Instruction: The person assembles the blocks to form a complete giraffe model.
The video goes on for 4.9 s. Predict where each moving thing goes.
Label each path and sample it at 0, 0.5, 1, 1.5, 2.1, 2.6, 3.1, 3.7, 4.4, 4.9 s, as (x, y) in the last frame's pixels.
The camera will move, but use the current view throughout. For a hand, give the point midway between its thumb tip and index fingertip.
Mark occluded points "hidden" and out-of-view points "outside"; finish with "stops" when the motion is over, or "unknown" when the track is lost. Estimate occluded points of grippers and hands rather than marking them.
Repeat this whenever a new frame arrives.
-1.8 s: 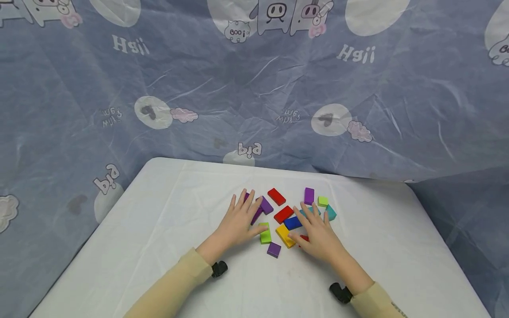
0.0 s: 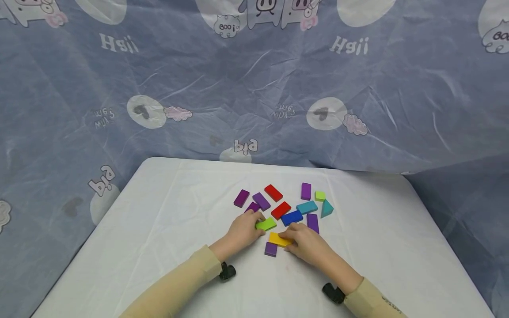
lime green rectangular block: (266, 224) (272, 230) stops
purple rectangular block: (313, 223) (313, 223) (313, 223) (313, 223) (313, 225) (312, 223) (303, 236) (297, 243) stops
red square block: (302, 236) (302, 236) (302, 236) (302, 236) (302, 236) (302, 236) (295, 246) (292, 257) stops
left hand: (271, 227) (276, 230) (278, 232) (279, 236) stops
right hand: (287, 243) (283, 245) (284, 244) (286, 241) (318, 221) (316, 225) (306, 237) (300, 246) (301, 246) (303, 231)

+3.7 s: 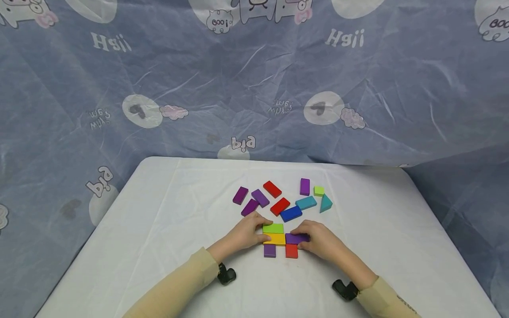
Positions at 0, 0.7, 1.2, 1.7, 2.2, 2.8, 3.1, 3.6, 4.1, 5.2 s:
blue rectangular block: (291, 213) (291, 213) (291, 213) (291, 214) (292, 220) (294, 228) stops
left hand: (278, 232) (278, 232) (278, 232) (279, 232) (279, 232) (278, 232) (278, 232) (279, 232) (279, 232) (256, 208)
right hand: (300, 241) (300, 241) (303, 226) (299, 214) (301, 221) (304, 229) (303, 233) stops

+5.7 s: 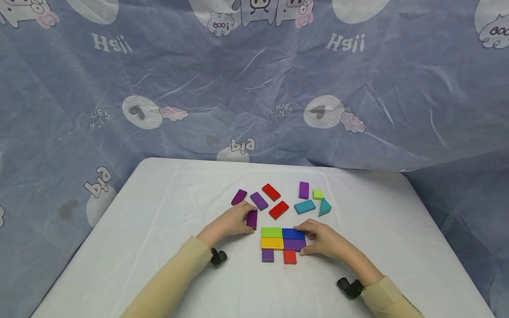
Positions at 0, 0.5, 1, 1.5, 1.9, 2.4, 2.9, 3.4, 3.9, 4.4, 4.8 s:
purple square block: (267, 255) (267, 255) (267, 255) (276, 256) (278, 256) (278, 256) (279, 257) (282, 258) (271, 268) (263, 287) (264, 283)
dark purple rectangular block: (252, 220) (249, 244) (257, 265) (265, 264) stops
left hand: (262, 221) (258, 245) (262, 268) (270, 269) (272, 266) (280, 256) (287, 260) (290, 259) (281, 271) (272, 292) (272, 288)

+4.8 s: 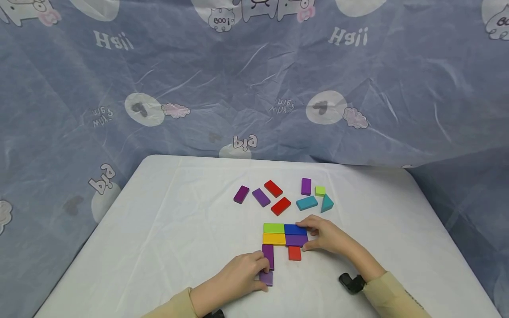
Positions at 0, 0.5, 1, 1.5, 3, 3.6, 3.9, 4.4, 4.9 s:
teal rectangular block: (307, 202) (307, 202) (307, 202) (307, 202) (305, 204) (305, 208) (309, 212) (320, 245) (317, 259)
left hand: (274, 283) (275, 281) (271, 238) (275, 235) unknown
right hand: (304, 237) (304, 236) (304, 237) (304, 237) (311, 206) (310, 208) (315, 215) (324, 245) (318, 261)

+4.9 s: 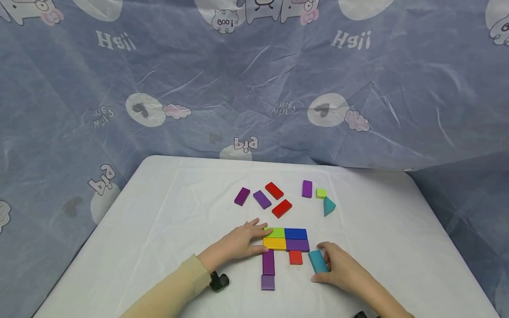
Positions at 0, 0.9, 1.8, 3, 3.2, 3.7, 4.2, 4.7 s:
red square block: (296, 257) (296, 257) (293, 258) (290, 264) (300, 266) (315, 290) (311, 288) (309, 285)
teal rectangular block: (318, 262) (307, 264) stops
right hand: (320, 264) (313, 269) (301, 262) (296, 268) (305, 272) (320, 296) (318, 295) (317, 292)

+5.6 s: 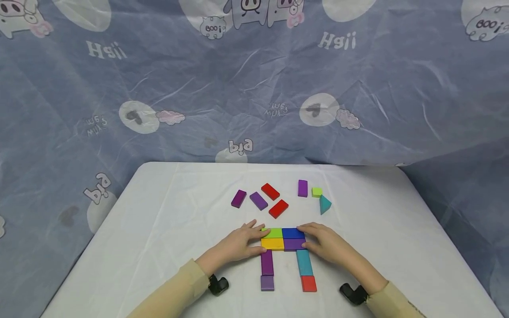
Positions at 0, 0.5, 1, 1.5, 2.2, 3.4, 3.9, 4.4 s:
bright violet rectangular block: (302, 188) (302, 188) (302, 188) (303, 188) (302, 191) (311, 228) stops
right hand: (305, 238) (305, 238) (307, 216) (306, 190) (308, 190) (316, 231) stops

